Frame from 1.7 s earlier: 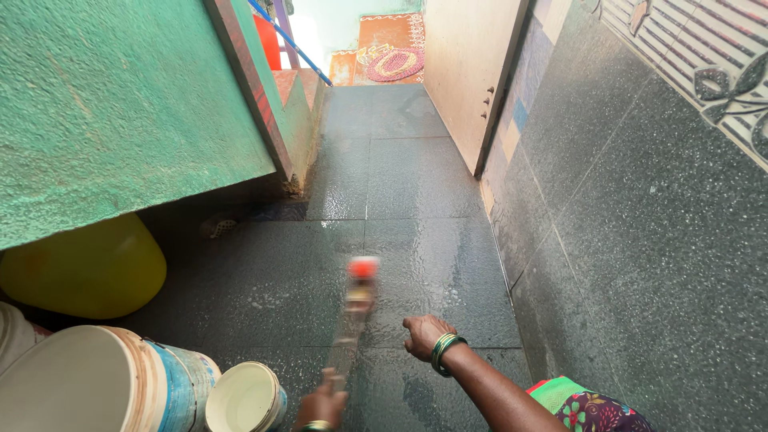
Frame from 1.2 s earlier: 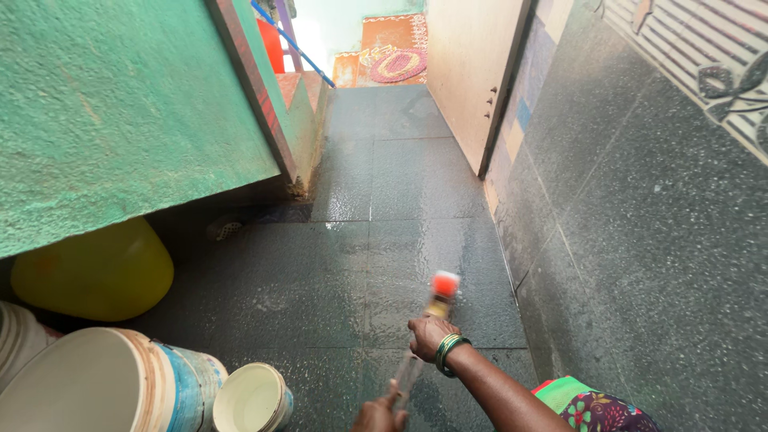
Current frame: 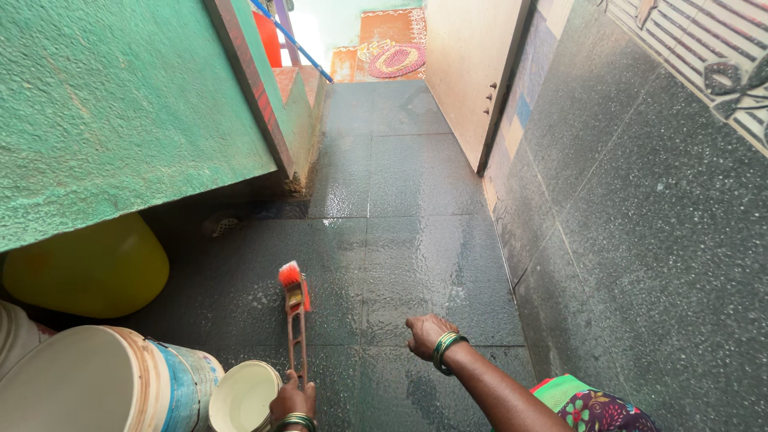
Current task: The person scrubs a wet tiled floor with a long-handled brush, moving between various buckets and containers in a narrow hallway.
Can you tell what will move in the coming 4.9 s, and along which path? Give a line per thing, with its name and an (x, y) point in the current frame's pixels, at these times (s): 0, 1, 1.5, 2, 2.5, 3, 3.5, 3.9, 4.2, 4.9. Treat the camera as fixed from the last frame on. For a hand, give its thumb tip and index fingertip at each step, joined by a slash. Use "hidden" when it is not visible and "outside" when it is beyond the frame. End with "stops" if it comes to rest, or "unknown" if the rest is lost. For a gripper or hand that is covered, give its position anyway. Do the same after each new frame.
long-handled scrub brush with red bristles: (295, 325) (381, 319) (294, 326) (414, 323) (352, 317) (308, 317) (419, 329) (311, 321) (422, 330) (397, 320)
left hand: (311, 383)/(288, 367) (375, 393)/(365, 370) (322, 382)/(296, 368) (390, 401)/(368, 367) (353, 397)/(343, 375) (317, 389)/(297, 376) (388, 402)/(376, 382) (327, 381)/(308, 380) (392, 401)/(381, 382) (379, 393)/(365, 380)

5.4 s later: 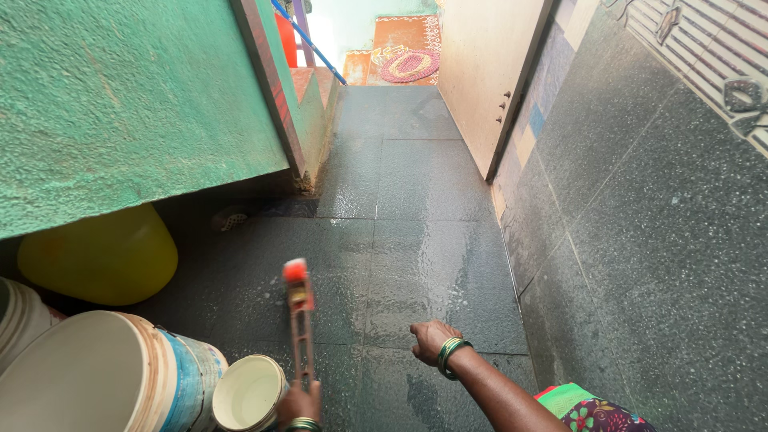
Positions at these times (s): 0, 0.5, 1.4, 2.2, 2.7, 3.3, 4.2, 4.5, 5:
long-handled scrub brush with red bristles: (301, 322) (384, 324) (295, 321) (300, 322) (404, 321) (412, 326) (411, 326) (287, 325) (401, 321)
left hand: (314, 379)/(297, 383) (363, 400)/(353, 386) (312, 384)/(298, 384) (321, 386)/(306, 384) (385, 397)/(373, 381) (386, 402)/(380, 380) (392, 401)/(382, 376) (314, 382)/(293, 375) (384, 394)/(376, 379)

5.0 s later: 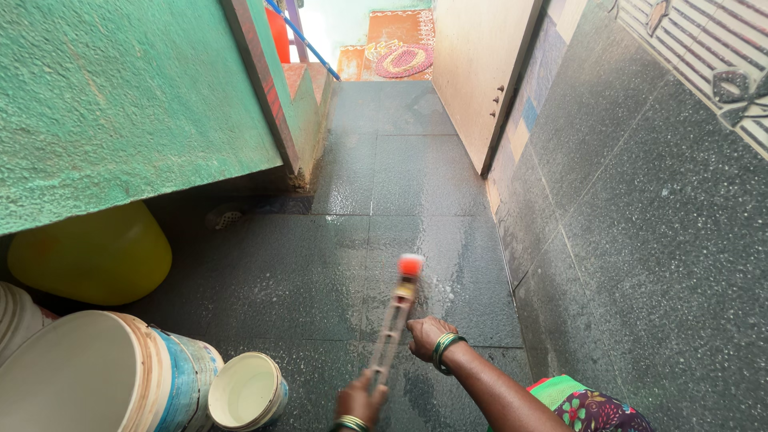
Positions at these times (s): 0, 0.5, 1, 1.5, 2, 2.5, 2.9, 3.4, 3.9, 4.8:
long-handled scrub brush with red bristles: (396, 318) (360, 317) (308, 323) (386, 329) (357, 338) (361, 330) (390, 312) (318, 364) (374, 327) (327, 365)
left hand: (380, 390)/(372, 375) (367, 389)/(353, 376) (328, 387)/(309, 381) (398, 390)/(397, 383) (381, 411)/(386, 393) (372, 383)/(382, 385) (361, 377)/(362, 385) (353, 379)/(362, 385) (361, 381)/(364, 383) (362, 387)/(371, 385)
right hand: (414, 341)/(414, 336) (413, 346)/(412, 338) (408, 353)/(404, 334) (385, 380)/(394, 363) (378, 389)/(385, 360) (370, 388)/(376, 363) (394, 374)/(400, 349) (357, 414)/(358, 392) (386, 386)/(390, 363) (365, 426)/(361, 391)

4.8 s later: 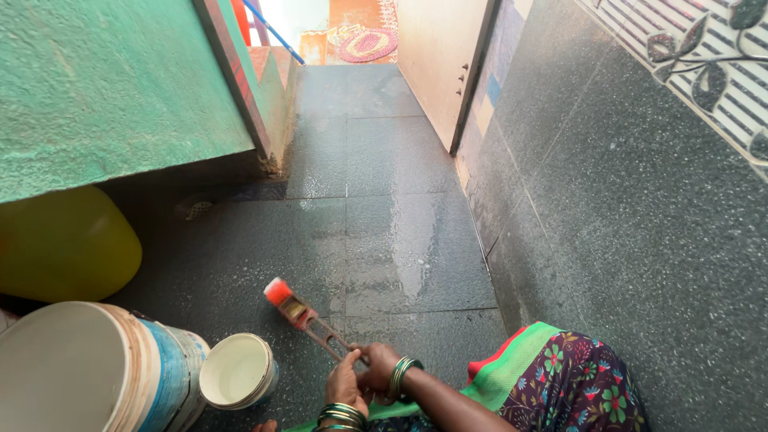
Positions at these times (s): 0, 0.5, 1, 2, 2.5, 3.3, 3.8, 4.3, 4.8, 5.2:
long-handled scrub brush with red bristles: (319, 330) (382, 284) (391, 279) (340, 304) (406, 273) (399, 275) (370, 282) (315, 323) (386, 282) (351, 294)
left hand: (355, 345)/(362, 345) (356, 342)/(350, 347) (355, 344)/(353, 345) (356, 347)/(349, 352) (357, 346)/(350, 354) (356, 344)/(352, 350) (357, 343)/(356, 349) (354, 347)/(357, 353) stops
right hand: (360, 381)/(353, 351) (388, 331)/(393, 313) (385, 323)/(394, 297) (365, 349)/(363, 326) (397, 306)/(406, 290) (393, 310)/(399, 297) (379, 318)/(377, 309) (349, 355)/(343, 340) (391, 317)/(401, 300) (374, 334)/(378, 315)

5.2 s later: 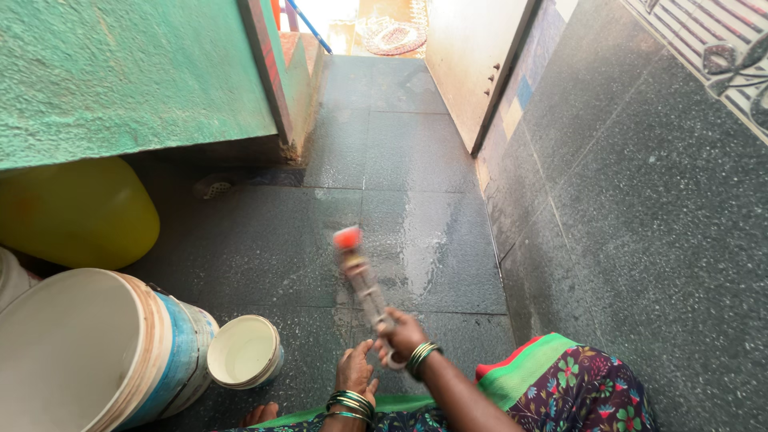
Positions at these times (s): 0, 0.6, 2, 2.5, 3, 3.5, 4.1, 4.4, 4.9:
long-handled scrub brush with red bristles: (365, 288) (330, 310) (340, 303) (421, 273) (407, 271) (329, 310) (366, 287) (393, 274) (327, 309)
right hand: (385, 330)/(389, 311) (363, 352)/(359, 330) (368, 342)/(369, 321) (419, 303)/(415, 301) (409, 308)/(413, 297) (361, 355)/(353, 330) (385, 331)/(381, 324) (400, 313)/(400, 301) (366, 356)/(358, 334)

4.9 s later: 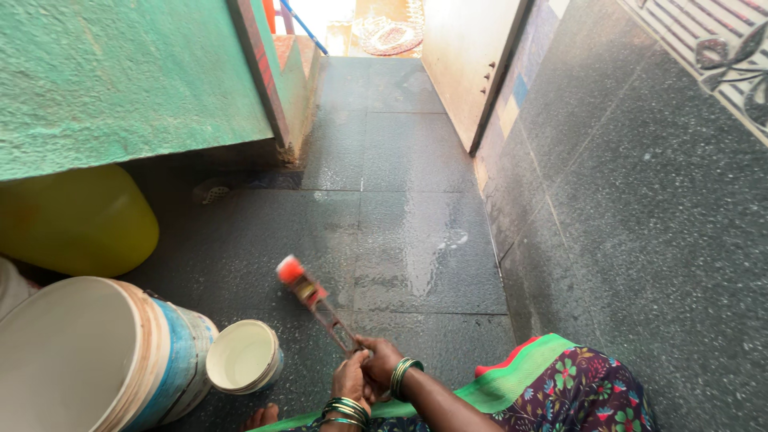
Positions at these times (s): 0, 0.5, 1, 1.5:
long-handled scrub brush with red bristles: (324, 313) (429, 277) (368, 278) (433, 265)
small white plastic pail: (245, 356) (245, 356) (248, 346) (402, 364)
left hand: (363, 349)/(365, 359) (285, 361)/(249, 339) (279, 368)/(276, 352) (411, 345)/(414, 341)
right hand: (363, 360)/(355, 337) (416, 303)/(421, 296) (367, 320)/(390, 305) (428, 323)/(434, 316)

